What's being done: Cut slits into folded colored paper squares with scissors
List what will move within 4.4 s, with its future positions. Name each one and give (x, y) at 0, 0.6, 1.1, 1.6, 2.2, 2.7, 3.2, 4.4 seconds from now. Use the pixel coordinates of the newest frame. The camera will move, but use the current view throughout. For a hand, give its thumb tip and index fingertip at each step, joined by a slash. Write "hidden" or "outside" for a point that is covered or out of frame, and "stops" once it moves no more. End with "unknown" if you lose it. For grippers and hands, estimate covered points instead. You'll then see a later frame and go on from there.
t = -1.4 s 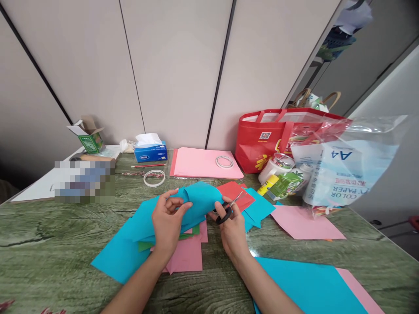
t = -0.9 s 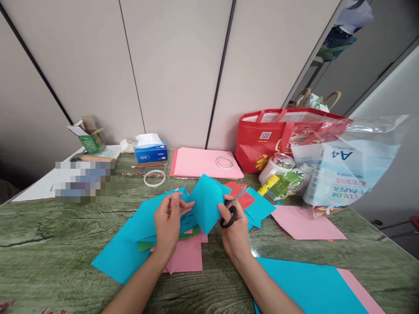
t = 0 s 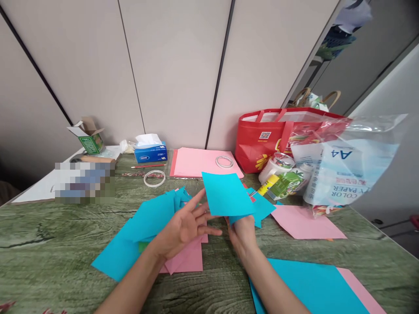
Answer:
creased blue paper sheet: (227, 194) (199, 197) (187, 191) (168, 186) (177, 191) (177, 192) (180, 191) (174, 196)
black-handled scissors: (235, 205) (238, 205) (242, 204) (196, 233) (201, 230) (200, 230) stops
left hand: (188, 219)/(208, 192) (190, 198)/(196, 199) (188, 198)/(188, 198) (177, 192)/(182, 188) (187, 200)/(191, 204) (187, 201)/(191, 213) (189, 201)/(190, 212) (187, 202)/(191, 217)
right hand: (232, 200)/(235, 197) (228, 201)/(237, 191) (232, 199)/(239, 192) (191, 247)/(184, 236) (193, 239)/(186, 229) (192, 238)/(187, 231) (191, 242)/(186, 231) (191, 246)/(186, 233)

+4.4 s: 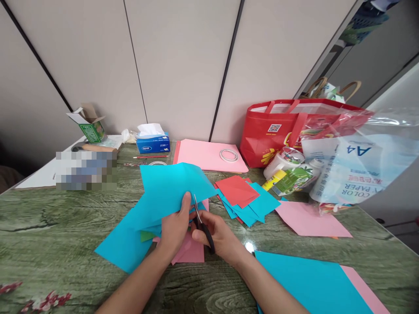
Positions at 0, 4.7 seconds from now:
right hand: (194, 239)/(188, 226) (193, 235)/(195, 218)

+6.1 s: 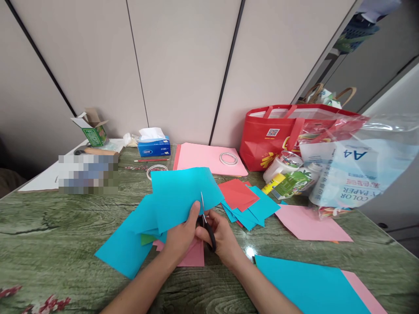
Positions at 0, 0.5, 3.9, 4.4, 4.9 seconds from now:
creased blue paper sheet: (187, 194) (190, 195) (205, 199) (174, 178) (174, 181)
black-handled scissors: (206, 224) (208, 222) (239, 207) (221, 210) (202, 227)
right hand: (194, 235)/(199, 220) (196, 232)/(199, 216) (229, 198)/(229, 192) (209, 211)/(210, 200) (198, 236)/(193, 229)

